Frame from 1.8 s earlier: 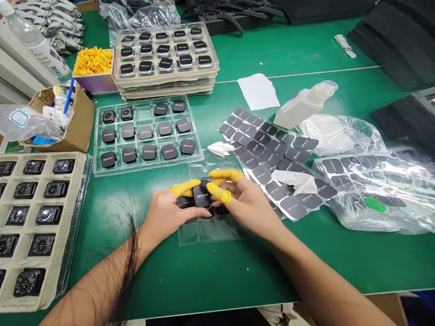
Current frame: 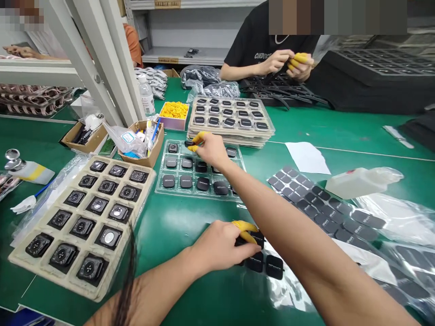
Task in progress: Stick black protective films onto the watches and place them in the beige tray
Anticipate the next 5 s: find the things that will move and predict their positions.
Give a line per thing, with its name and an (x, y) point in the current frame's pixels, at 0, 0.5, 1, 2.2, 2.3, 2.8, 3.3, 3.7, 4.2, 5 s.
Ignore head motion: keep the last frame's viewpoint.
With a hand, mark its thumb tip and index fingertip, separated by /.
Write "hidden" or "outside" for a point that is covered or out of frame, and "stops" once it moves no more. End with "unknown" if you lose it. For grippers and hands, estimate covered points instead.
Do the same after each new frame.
black square smartwatch: (190, 144) (253, 233) (252, 234) (247, 230) (242, 235) (245, 233) (248, 234) (258, 246) (241, 219) (252, 235)
small white wipe: (281, 197) (281, 197) (281, 197) (263, 228) (258, 237) (269, 248) (282, 220) (278, 219) (274, 218) (274, 218)
clear plastic backing sheet: (272, 272) (272, 272) (272, 272) (272, 272) (272, 272) (272, 272) (272, 272) (277, 259) (265, 258) (265, 258)
left hand: (260, 250)/(262, 247) (267, 256)/(256, 224) (268, 258)/(256, 224) (260, 250)/(251, 224) (255, 251)/(254, 229) (255, 250)/(250, 224) (263, 251)/(249, 224) (265, 256)/(263, 236) (263, 240)/(244, 210) (257, 249)/(253, 225)
right hand: (191, 147)/(191, 143) (278, 258)/(258, 250) (276, 267)/(257, 242) (264, 235)/(260, 233) (263, 237)/(259, 237) (260, 234)/(258, 235) (279, 215)/(274, 214) (280, 230)/(273, 221) (336, 240)/(323, 239) (264, 233)/(261, 229)

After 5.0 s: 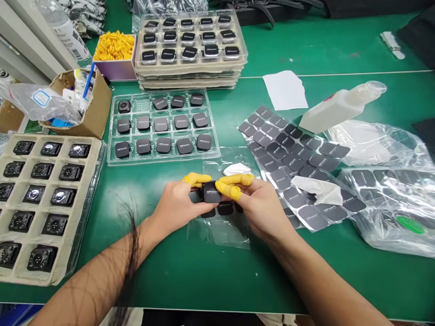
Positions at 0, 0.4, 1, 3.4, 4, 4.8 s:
black square smartwatch: (211, 192) (211, 192) (212, 192) hidden (139, 101) (139, 101)
black square smartwatch: (124, 106) (124, 106) (124, 106) (107, 101) (200, 193) (214, 203)
black protective film: (212, 192) (211, 192) (212, 192) hidden (139, 100) (139, 100)
right hand: (216, 188)/(218, 185) (216, 189)/(219, 184) (216, 190)/(220, 184) (120, 115)/(123, 106) (207, 187)/(205, 184) (275, 203)/(276, 196)

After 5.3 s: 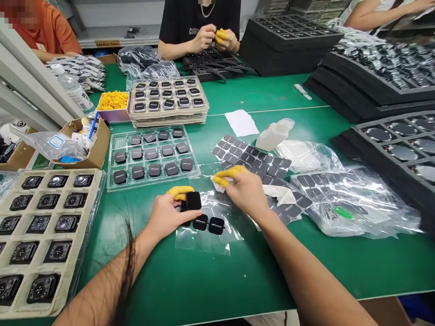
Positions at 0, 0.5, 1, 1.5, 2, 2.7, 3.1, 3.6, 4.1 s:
black square smartwatch: (193, 200) (191, 203) (189, 207) (200, 210) (202, 217) (206, 219) (212, 225) (207, 204) (202, 208)
small white wipe: (220, 183) (195, 202) (198, 212) (212, 178) stops
clear plastic backing sheet: (207, 225) (207, 225) (207, 225) (207, 225) (215, 220) (215, 222) (221, 239) (213, 230) (213, 230)
black protective film: hidden hidden hidden hidden hidden hidden (206, 197) (207, 202) (201, 206)
left hand: (202, 213)/(194, 193) (199, 213)/(196, 195) (199, 214)/(195, 195) (204, 221)/(198, 201) (203, 228)/(205, 209) (208, 229)/(214, 211) (217, 238)/(215, 215) (207, 219)/(200, 196) (204, 217)/(200, 197)
right hand: (216, 180)/(215, 179) (197, 198)/(195, 197) (198, 196)/(198, 196) (214, 195)/(207, 187) (213, 199)/(204, 199) (211, 198)/(208, 201) (214, 190)/(211, 193) (212, 199)/(210, 195) (203, 203)/(203, 198)

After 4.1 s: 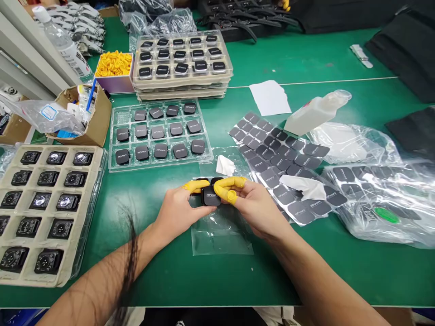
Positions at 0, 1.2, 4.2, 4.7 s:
black square smartwatch: (211, 197) (210, 197) (98, 139) hidden
black square smartwatch: (82, 158) (82, 158) (82, 158) (70, 166)
beige tray of watches: (39, 207) (39, 207) (49, 219) (47, 215)
black protective film: (211, 196) (210, 197) (97, 138) hidden
right hand: (214, 193)/(214, 186) (212, 193)/(213, 189) (78, 176)/(90, 162) (60, 163)/(72, 165)

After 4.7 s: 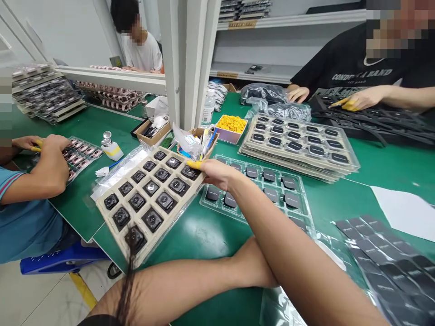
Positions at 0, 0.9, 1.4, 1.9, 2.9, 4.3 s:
black square smartwatch: (190, 172) (378, 230) (323, 225) (308, 226) (357, 299) (304, 265)
beige tray of watches: (150, 193) (304, 180) (273, 190) stops
small white wipe: (331, 255) (331, 255) (331, 255) (331, 255) (331, 255) (374, 277)
right hand: (187, 167)/(189, 172) (394, 219)/(361, 205) (330, 216)/(316, 217) (318, 226)/(322, 222) (387, 315)/(374, 297) (385, 281)/(377, 263)

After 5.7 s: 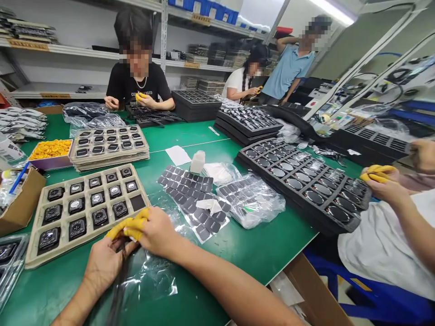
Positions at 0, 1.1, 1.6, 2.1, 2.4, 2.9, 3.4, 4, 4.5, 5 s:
black square smartwatch: hidden (129, 233) (128, 237) (123, 230) (130, 236) (135, 238) (135, 239) (135, 239) (136, 236) (134, 242)
clear plastic backing sheet: (150, 276) (146, 265) (146, 263) (146, 262) (140, 278) stops
black protective film: hidden (160, 221) (156, 216) (156, 216) (155, 216) (140, 234) (141, 237) (142, 236) (142, 233) hidden
right hand: (131, 234)/(131, 230) (153, 228)/(151, 211) (151, 214)/(153, 209) (157, 209)/(161, 207) (156, 212)/(158, 205) (133, 236)/(140, 230) (132, 236)/(140, 230) (133, 236)/(143, 225) (130, 237)/(135, 223) (131, 233)/(135, 225)

